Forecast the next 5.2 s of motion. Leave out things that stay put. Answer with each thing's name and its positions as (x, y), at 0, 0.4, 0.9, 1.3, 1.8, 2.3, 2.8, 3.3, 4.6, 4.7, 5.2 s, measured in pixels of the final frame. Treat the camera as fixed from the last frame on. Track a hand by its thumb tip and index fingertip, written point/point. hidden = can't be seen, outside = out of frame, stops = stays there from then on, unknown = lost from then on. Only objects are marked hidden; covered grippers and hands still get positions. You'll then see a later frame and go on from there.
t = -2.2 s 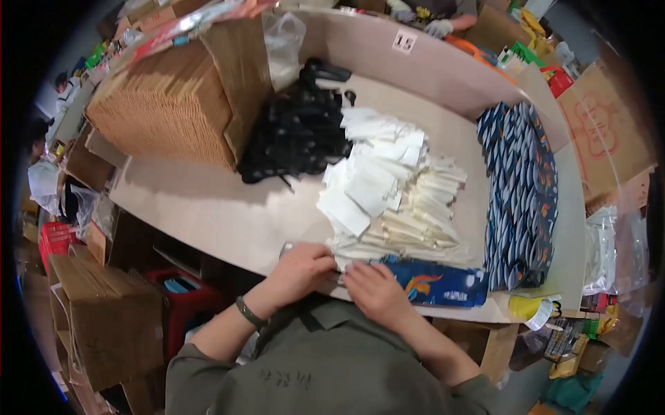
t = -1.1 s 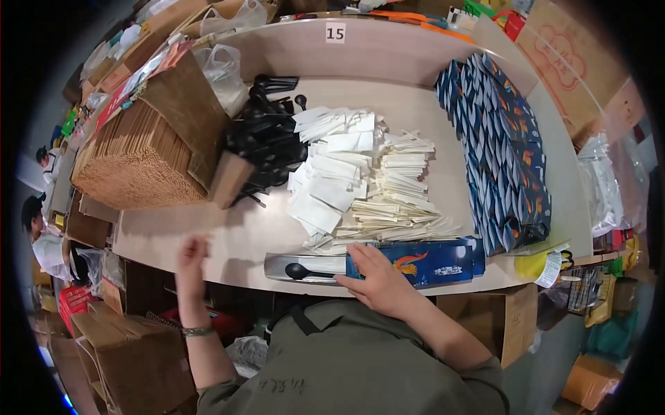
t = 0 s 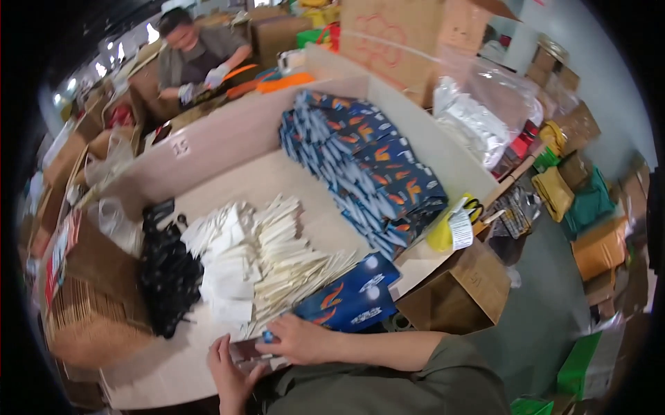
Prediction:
metal guide scoop: (249, 351) (232, 319) (280, 327) (279, 319) (259, 345) (264, 351) (251, 354) stops
blue printed pouch: (335, 316) (418, 174) hidden hidden hidden hidden hidden hidden hidden hidden hidden
blue printed pouch: (355, 283) (355, 283) (355, 283) (338, 292) (334, 300) (325, 306) (325, 306) (325, 306) (338, 304) (341, 301) (335, 298)
black plastic spoon: hidden hidden hidden hidden hidden hidden hidden (177, 313) (244, 354) stops
folded white napkin: hidden hidden hidden hidden hidden hidden (219, 298) (223, 294) (238, 356) stops
paper-wrapped toothpick: hidden hidden hidden (275, 278) (275, 278) (260, 275) hidden hidden hidden hidden hidden
left hand: (259, 365)/(229, 337) (245, 353)/(229, 349) (294, 366)/(288, 348) (285, 358)/(277, 346) (261, 376)/(242, 353) (272, 365)/(252, 336) (185, 334)/(177, 322) (180, 302)/(176, 300) (203, 348)/(197, 339) (115, 320)/(112, 315) (81, 290)/(82, 288)
right hand: (284, 354)/(259, 345) (321, 177)/(333, 174) (344, 239)/(349, 224) (299, 339)/(303, 322) (290, 331)/(300, 325) (263, 296)/(266, 287) (254, 304)/(258, 303) (253, 305)/(257, 300) (290, 357)/(276, 352) (290, 356)/(276, 350) (288, 352)/(277, 345)

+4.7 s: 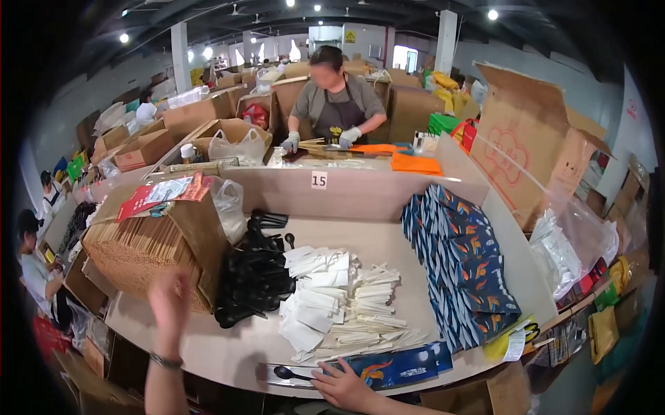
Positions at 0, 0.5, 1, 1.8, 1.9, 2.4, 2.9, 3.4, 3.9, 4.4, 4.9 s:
metal guide scoop: (306, 377) (306, 377) (306, 377) (306, 377) (306, 377) (306, 377) (306, 377) (293, 365) (281, 368) (303, 352) (353, 369)
blue printed pouch: (393, 368) (389, 364) (390, 366) (389, 364) (388, 364) (383, 367) (380, 371) (374, 373) (381, 375) (487, 288) hidden
blue printed pouch: hidden hidden hidden hidden hidden hidden hidden (375, 371) (375, 371) (375, 371) (392, 364)
pair of wooden chopsticks: hidden hidden hidden hidden (150, 228) (267, 346) (295, 371) (303, 359) hidden hidden hidden
left hand: (184, 280)/(184, 274) (163, 235)/(164, 234) (179, 234)/(173, 230) (168, 238)/(167, 235) (152, 248)/(153, 245) (240, 367)/(243, 364) (270, 372)/(269, 366) (297, 364)/(286, 353) (322, 377)/(310, 349) (306, 382)/(295, 373) (334, 398)/(332, 384)
right hand: (322, 393)/(313, 382) (322, 389)/(316, 379) (323, 389)/(317, 378) (324, 388)/(317, 377) (326, 389)/(318, 377) (334, 390)/(321, 380) (326, 393)/(314, 377) (323, 388)/(324, 373) (326, 388)/(316, 370) (420, 286)/(429, 284) (347, 384)/(352, 369)

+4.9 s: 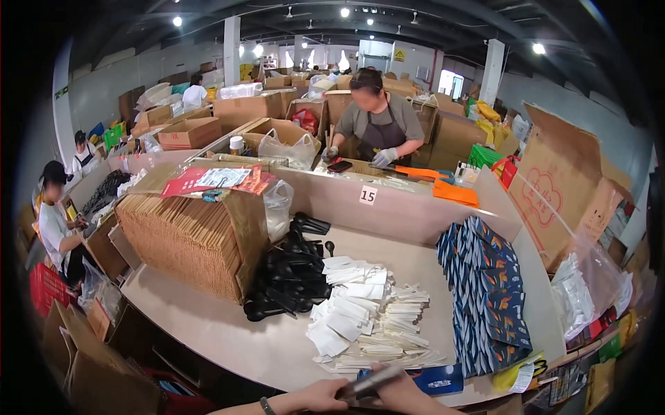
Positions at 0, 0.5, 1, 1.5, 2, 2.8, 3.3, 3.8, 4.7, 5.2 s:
metal guide scoop: (371, 383) (340, 375) (323, 378) (326, 378) (320, 378) stops
blue printed pouch: (418, 381) (411, 384) (410, 384) (396, 383) (396, 383) (396, 383) (396, 383) (396, 383) (402, 383) (407, 388)
black plastic spoon: hidden hidden hidden hidden hidden hidden (279, 310) (287, 350) (312, 375) (312, 375)
folded white napkin: hidden hidden hidden hidden hidden (329, 341) (311, 375) (309, 369) (328, 371) (328, 371)
left hand: (346, 407)/(347, 393) (323, 395)/(318, 376) (333, 397)/(340, 368) (327, 378)/(325, 358) (299, 366)/(298, 351) (284, 320)/(280, 315) (282, 318)/(284, 314) (283, 358)/(283, 353) (224, 221)/(219, 217) (199, 234)/(199, 228)
right hand: (362, 396)/(370, 382) (358, 386)/(367, 385) (346, 381)/(351, 381) (395, 343)/(399, 343) (419, 334)/(420, 321) (337, 347)/(342, 345) (328, 389)/(330, 385) (327, 376)/(326, 374) (333, 392)/(327, 378) (348, 398)/(341, 388)

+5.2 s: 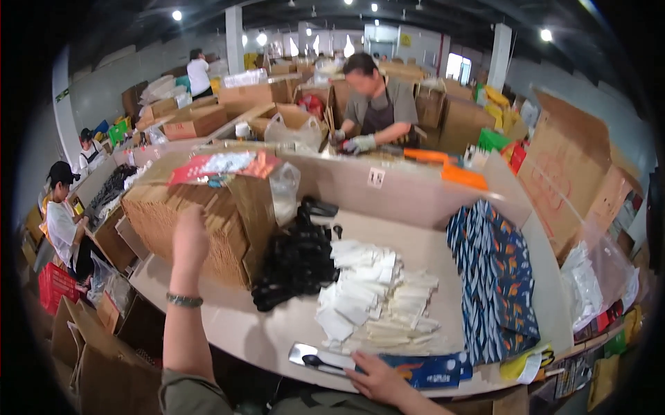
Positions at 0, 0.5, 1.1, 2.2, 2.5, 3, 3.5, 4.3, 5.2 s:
metal guide scoop: (332, 364) (332, 364) (325, 354) (392, 366) (354, 347) (336, 369) (338, 368) (332, 361) (332, 361)
blue printed pouch: hidden hidden (439, 363) (430, 365) (418, 367) (419, 362) (408, 368) (408, 368) (413, 370)
black plastic spoon: hidden hidden hidden hidden hidden hidden hidden (286, 302) (316, 349)
pair of wooden chopsticks: (203, 204) (315, 359) (325, 348) hidden hidden hidden hidden hidden hidden
folded white napkin: hidden hidden hidden hidden hidden hidden hidden (345, 319) (339, 350)
left hand: (202, 218)/(201, 212) (272, 354)/(275, 352) (312, 351)/(300, 335) (368, 395)/(378, 378) (337, 371)/(331, 355) (313, 382)/(323, 354) (327, 363)/(327, 342) (290, 312)/(286, 307) (329, 365)/(331, 362)
right hand: (355, 381)/(347, 371) (357, 380)/(349, 368) (349, 375)/(352, 363) (383, 380)/(383, 364) (368, 370)/(388, 372) (368, 364)/(375, 367) (419, 307)/(427, 297) (353, 319)/(357, 319) (351, 380)/(342, 371)

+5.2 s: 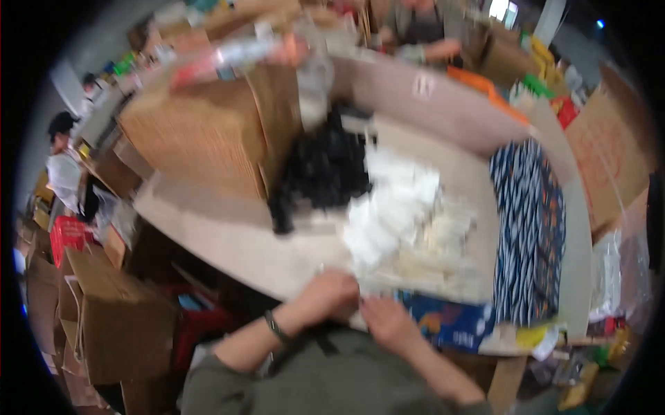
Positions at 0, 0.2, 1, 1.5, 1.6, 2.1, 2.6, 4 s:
black plastic spoon: (340, 283) (348, 297) (348, 297) (348, 297) (348, 297) hidden hidden hidden
pair of wooden chopsticks: hidden hidden (206, 149) (334, 285) (350, 290) (371, 288) hidden hidden
left hand: (351, 301)/(353, 297) (290, 190)/(289, 191) (193, 197)/(200, 193) (288, 269)/(291, 266) (315, 280)/(313, 273) (368, 294)/(362, 276) (363, 315)/(368, 288) (325, 318)/(338, 288)
right hand: (372, 320)/(364, 309) (372, 321)/(365, 306) (376, 323)/(370, 308) (377, 323)/(370, 306) (372, 324)/(367, 305) (379, 323)/(384, 306) (379, 325)/(373, 312) (395, 305)/(400, 310)

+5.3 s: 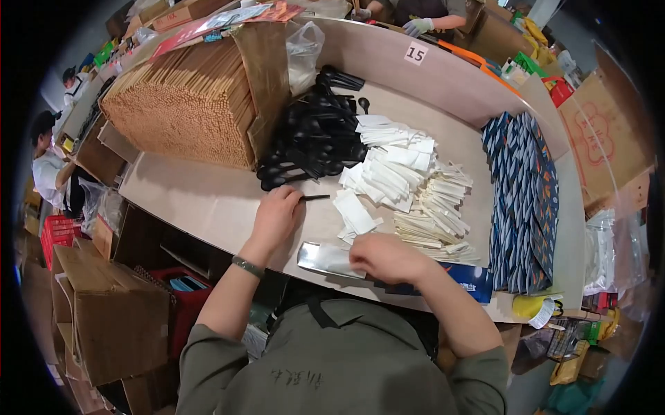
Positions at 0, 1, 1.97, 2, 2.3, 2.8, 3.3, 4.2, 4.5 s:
metal guide scoop: (340, 261) (340, 261) (340, 261) (340, 261) (340, 261) (342, 255) (342, 258) (333, 252) (359, 269)
blue printed pouch: (436, 280) (440, 283) (435, 276) (435, 276) (428, 282) (423, 287) (423, 287) (429, 284) (445, 291)
black plastic spoon: (303, 198) (336, 255) (336, 255) (336, 255) hidden hidden hidden hidden hidden
pair of wooden chopsticks: hidden hidden (331, 241) (333, 248) (347, 263) (355, 255) (352, 263) hidden hidden
folded white napkin: (338, 258) (352, 257) (352, 257) (352, 257) hidden hidden hidden hidden hidden
left hand: (296, 207)/(300, 198) (269, 122)/(266, 122) (273, 228)/(277, 227) (281, 232)/(284, 230) (321, 266)/(326, 251) (344, 253)/(333, 241) (342, 267)/(339, 253) (381, 281)/(382, 254) (364, 280)/(372, 251)
right hand: (355, 265)/(358, 262) (364, 285)/(359, 272) (376, 285)/(368, 270) (377, 286)/(369, 271) (371, 290)/(360, 273) (371, 286)/(376, 261) (364, 288)/(364, 256) (376, 284)/(377, 267) (387, 296)/(386, 279)

